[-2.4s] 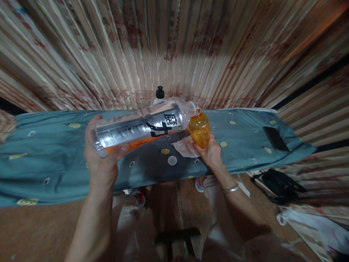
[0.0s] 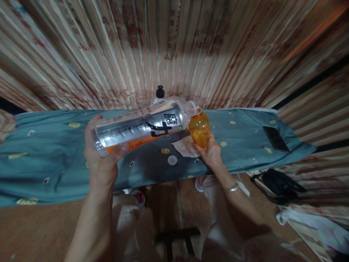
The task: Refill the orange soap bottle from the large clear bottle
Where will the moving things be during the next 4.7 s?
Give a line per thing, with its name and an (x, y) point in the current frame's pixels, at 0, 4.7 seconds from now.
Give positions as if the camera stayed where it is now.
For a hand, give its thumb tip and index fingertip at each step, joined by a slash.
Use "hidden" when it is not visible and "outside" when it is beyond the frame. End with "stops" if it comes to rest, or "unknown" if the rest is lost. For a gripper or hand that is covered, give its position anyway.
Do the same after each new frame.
left hand: (129, 145)/(104, 117) (123, 139)/(105, 122)

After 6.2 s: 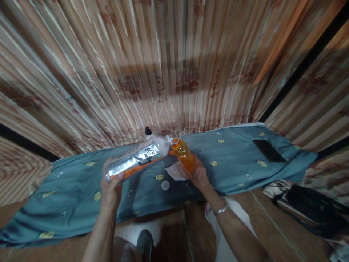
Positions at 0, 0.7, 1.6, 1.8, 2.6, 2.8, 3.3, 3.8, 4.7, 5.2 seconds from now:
large clear bottle with silver label: (137, 159) (139, 159) (139, 160) (138, 161) (133, 162) (132, 162) stops
left hand: (125, 171)/(113, 159) (127, 169)/(116, 156) (128, 167)/(117, 156) (127, 168)/(113, 154) (122, 171)/(107, 157) (121, 172)/(105, 157) (120, 173)/(103, 157) stops

